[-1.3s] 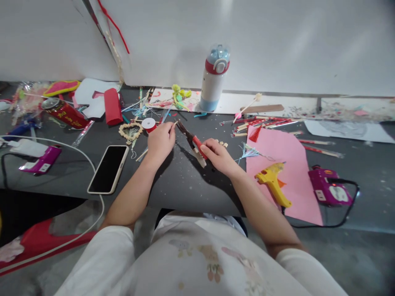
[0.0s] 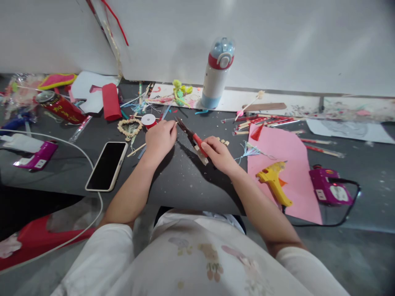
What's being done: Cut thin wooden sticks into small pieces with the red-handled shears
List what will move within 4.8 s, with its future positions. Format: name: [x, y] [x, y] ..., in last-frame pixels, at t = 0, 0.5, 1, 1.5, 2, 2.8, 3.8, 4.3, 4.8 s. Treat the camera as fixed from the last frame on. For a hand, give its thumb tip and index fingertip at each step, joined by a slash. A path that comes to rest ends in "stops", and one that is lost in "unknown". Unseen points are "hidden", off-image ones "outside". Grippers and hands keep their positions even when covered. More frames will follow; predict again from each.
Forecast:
thin wooden stick: [153, 139] [154, 139] [154, 140] [157, 139] [156, 137] [161, 125] [161, 123] [161, 123] [157, 128]
left hand: [176, 126]/[175, 130] [175, 125]/[176, 129] [175, 125]/[176, 130] [175, 125]/[177, 129] [175, 124]/[176, 126] [184, 128]/[180, 130] [205, 141]/[202, 139] [203, 143]/[199, 138] [174, 123]/[174, 118]
right hand: [202, 143]/[202, 150] [201, 144]/[201, 150] [199, 145]/[200, 151] [193, 158]/[194, 144] [193, 158]/[191, 146] [197, 147]/[196, 140] [193, 155]/[196, 155] [195, 154]/[196, 152] [192, 160]/[198, 150]

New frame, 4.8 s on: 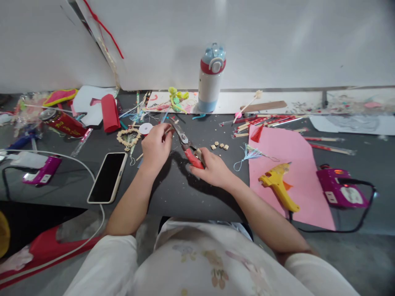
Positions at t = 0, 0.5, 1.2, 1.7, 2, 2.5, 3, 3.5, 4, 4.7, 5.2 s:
red-handled shears: [187, 147] [187, 148] [192, 144] [192, 142] [192, 142] [189, 146] [188, 147] [188, 147] [194, 140] [191, 144] [214, 133]
thin wooden stick: [153, 138] [154, 138] [158, 131] [156, 131] [155, 133] [157, 137] [156, 137] [156, 137] [157, 129] [154, 136] [185, 105]
left hand: [170, 132]/[170, 127] [168, 132]/[172, 131] [179, 136]/[175, 135] [201, 149]/[198, 148] [201, 149]/[198, 148] [171, 132]/[171, 127] [167, 133]/[172, 127] [169, 133]/[173, 130] [196, 148]/[194, 143] [200, 150]/[198, 144] [174, 131]/[171, 145]
right hand: [191, 168]/[196, 157] [190, 169]/[195, 157] [191, 161]/[199, 161] [193, 160]/[193, 157] [193, 160]/[193, 156] [190, 163]/[198, 159] [189, 167]/[197, 160] [190, 166]/[199, 163] [193, 158]/[198, 159] [191, 161]/[198, 162] [208, 140]/[207, 150]

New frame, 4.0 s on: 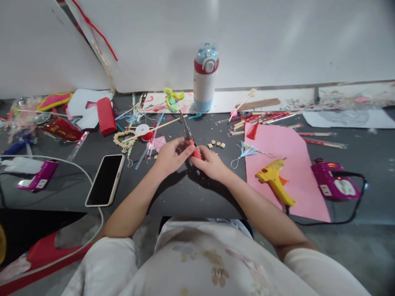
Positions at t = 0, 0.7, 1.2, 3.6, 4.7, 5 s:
red-handled shears: [190, 140] [187, 143] [210, 132] [198, 138] [185, 149] [185, 149]
thin wooden stick: [153, 130] [150, 137] [180, 105] [159, 125] [153, 140] [152, 141]
left hand: [193, 147]/[191, 143] [196, 149]/[195, 143] [170, 131]/[168, 145] unknown
right hand: [190, 158]/[196, 158] [188, 160]/[195, 161] [204, 139]/[204, 149] [195, 150]/[201, 158] [187, 167]/[196, 161] [187, 167]/[197, 162]

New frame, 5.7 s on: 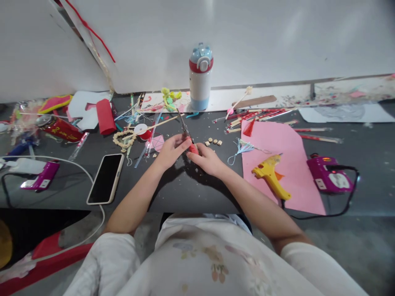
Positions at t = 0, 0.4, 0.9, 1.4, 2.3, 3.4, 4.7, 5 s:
thin wooden stick: [151, 128] [151, 132] [151, 129] [151, 136] [148, 135] [150, 131] [150, 139] [149, 139]
left hand: [192, 142]/[191, 139] [195, 146]/[193, 141] [186, 139]/[186, 137] [163, 131]/[164, 125] [159, 130]/[162, 126] [192, 140]/[192, 149] [166, 130]/[167, 129] [166, 129]/[167, 130]
right hand: [188, 153]/[192, 155] [187, 155]/[189, 152] [187, 152]/[193, 153] [185, 162]/[191, 152] [186, 163]/[190, 150] [187, 152]/[187, 156] stops

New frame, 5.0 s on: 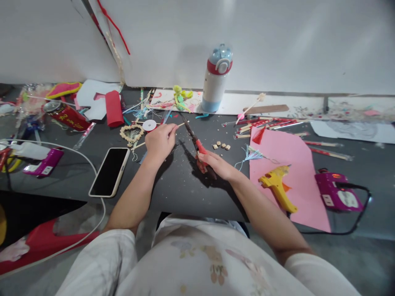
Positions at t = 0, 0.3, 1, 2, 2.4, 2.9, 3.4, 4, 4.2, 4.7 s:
thin wooden stick: [159, 136] [158, 135] [161, 136] [160, 136] [161, 127] [161, 127] [160, 127] [161, 135] stops
left hand: [177, 128]/[177, 129] [177, 128]/[177, 129] [176, 127]/[178, 125] [175, 129]/[177, 132] [192, 136]/[190, 137] [205, 148]/[201, 148] [205, 145]/[202, 144] [177, 128]/[177, 127] stops
right hand: [198, 154]/[198, 164] [199, 154]/[199, 164] [193, 161]/[201, 160] [194, 159]/[202, 160] [196, 152]/[202, 158] [197, 154]/[197, 156] [198, 153]/[198, 155] [196, 158]/[201, 162] [198, 157]/[200, 162] [193, 161]/[199, 156]

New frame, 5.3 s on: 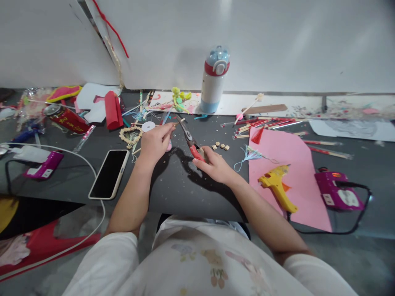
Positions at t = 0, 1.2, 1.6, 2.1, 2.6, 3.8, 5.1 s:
red-handled shears: [191, 144] [195, 141] [195, 141] [200, 140] [199, 145] [192, 146] [195, 142]
left hand: [173, 130]/[175, 127] [206, 149]/[203, 144] [206, 149]/[203, 144] [195, 140]/[195, 143] [178, 132]/[178, 130] [176, 130]/[177, 135] [207, 150]/[206, 148]
right hand: [193, 160]/[199, 157] [195, 158]/[198, 161] [195, 158]/[199, 162] [198, 154]/[205, 158] [198, 157]/[205, 165] [193, 163]/[203, 159] [197, 156]/[198, 159]

